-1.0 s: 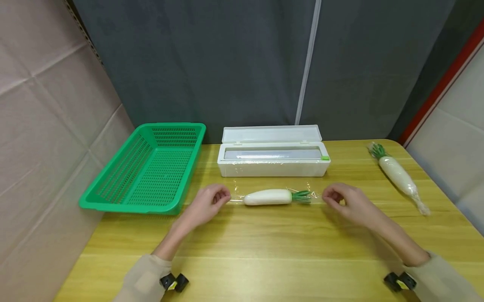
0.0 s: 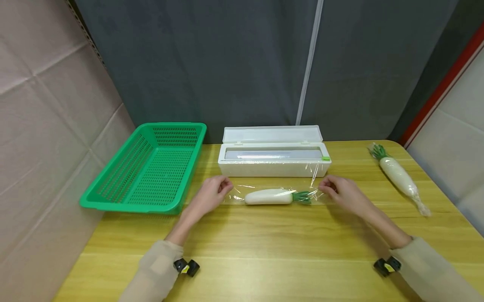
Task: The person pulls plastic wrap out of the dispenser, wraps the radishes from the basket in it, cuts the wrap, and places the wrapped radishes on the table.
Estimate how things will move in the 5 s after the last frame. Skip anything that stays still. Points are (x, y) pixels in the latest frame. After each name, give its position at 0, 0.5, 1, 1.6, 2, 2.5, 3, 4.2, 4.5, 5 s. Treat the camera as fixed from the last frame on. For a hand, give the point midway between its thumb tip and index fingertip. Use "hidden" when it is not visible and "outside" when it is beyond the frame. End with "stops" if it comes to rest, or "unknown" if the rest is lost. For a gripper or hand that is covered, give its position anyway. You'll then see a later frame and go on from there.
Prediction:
white radish with green leaves: (274, 197) (273, 195) (273, 188) (272, 183) stops
clear plastic wrap sheet: (275, 187) (275, 187) (275, 183) (274, 180) (273, 178) (273, 178) (273, 178) (281, 178) stops
left hand: (231, 189) (232, 187) (232, 183) (232, 184) (230, 182) (230, 183) (228, 180) (255, 162) (263, 161) (275, 160)
right hand: (321, 189) (320, 187) (320, 183) (320, 184) (320, 184) (319, 184) (325, 180) (323, 158) (321, 158) (318, 157)

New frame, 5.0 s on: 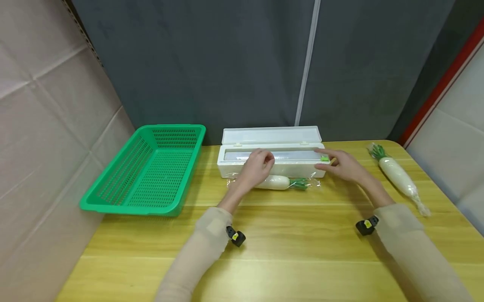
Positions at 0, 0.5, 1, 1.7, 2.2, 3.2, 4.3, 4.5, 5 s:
small green cutter slider: (324, 159) (324, 159) (324, 159) (325, 159) hidden hidden (303, 159) (296, 159) (278, 160)
left hand: (274, 161) (292, 162) (312, 160) (326, 157) (324, 159) (321, 159) (302, 160) (296, 159) (277, 160)

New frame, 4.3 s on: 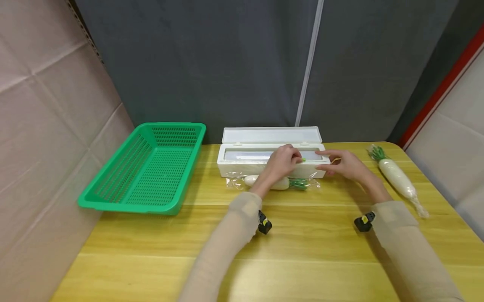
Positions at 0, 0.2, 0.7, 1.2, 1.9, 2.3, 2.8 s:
small green cutter slider: (302, 159) (296, 160) (278, 160) (272, 159) (246, 160) (242, 160) hidden
left hand: (302, 160) (296, 160) (277, 160) (270, 159) (245, 160) (241, 159) unknown

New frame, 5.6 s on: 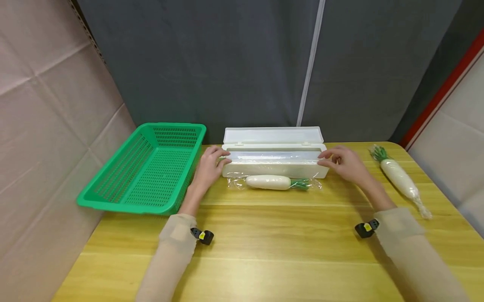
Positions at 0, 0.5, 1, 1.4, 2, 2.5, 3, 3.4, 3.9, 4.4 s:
white radish with green leaves: (273, 182) (273, 182) (273, 184) (273, 191) stops
clear plastic wrap sheet: (275, 178) (274, 178) (275, 178) (275, 180) (275, 181) (275, 183) (275, 185) (275, 187) (275, 192) (275, 193)
left hand: (229, 157) (235, 160) (235, 162) (235, 163) (234, 162) (233, 166) (232, 174) (232, 183) (230, 196) (233, 203)
right hand: (321, 161) (319, 163) (322, 163) (322, 164) (322, 164) (322, 166) (320, 170) (321, 179) (321, 193) (318, 201)

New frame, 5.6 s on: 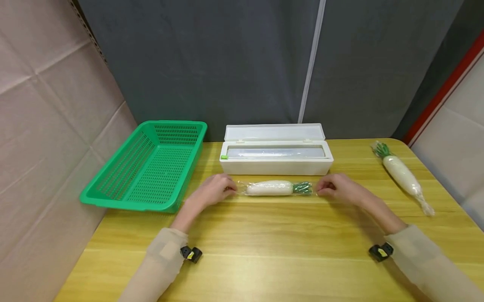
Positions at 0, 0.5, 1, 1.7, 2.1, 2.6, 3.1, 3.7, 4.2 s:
white radish with green leaves: (275, 188) (275, 188) (275, 188) (275, 189) (274, 180) (276, 165) (276, 156) (278, 157) (281, 154)
clear plastic wrap sheet: (276, 188) (276, 188) (276, 188) (277, 189) (277, 180) (279, 165) (280, 156) stops
left hand: (235, 193) (243, 185) (250, 188) (250, 192) (247, 185) (245, 176) (245, 168) (241, 166) (237, 159)
right hand: (320, 193) (316, 182) (304, 187) (305, 193) (306, 183) (313, 160) (319, 148) (324, 151) (328, 150)

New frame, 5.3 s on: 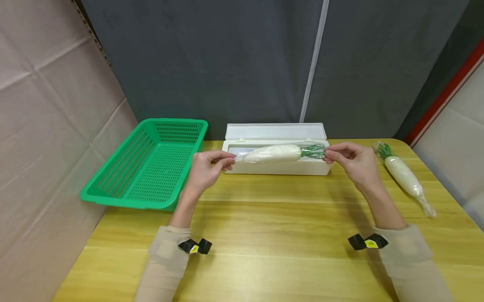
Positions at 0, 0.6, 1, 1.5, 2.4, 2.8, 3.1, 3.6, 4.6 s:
white radish with green leaves: (280, 153) (281, 152) (278, 161) (280, 164) (286, 160) (293, 161) (295, 160) (302, 156) (323, 156)
clear plastic wrap sheet: (281, 153) (284, 151) (281, 159) (285, 160) (292, 155) (298, 155) (300, 154) (308, 151) (326, 151)
left hand: (233, 159) (243, 154) (259, 170) (267, 180) (277, 179) (283, 182) (283, 179) (275, 177) (254, 171)
right hand: (329, 151) (330, 147) (327, 149) (329, 141) (291, 168) (292, 166) (295, 162) (304, 157) (325, 154)

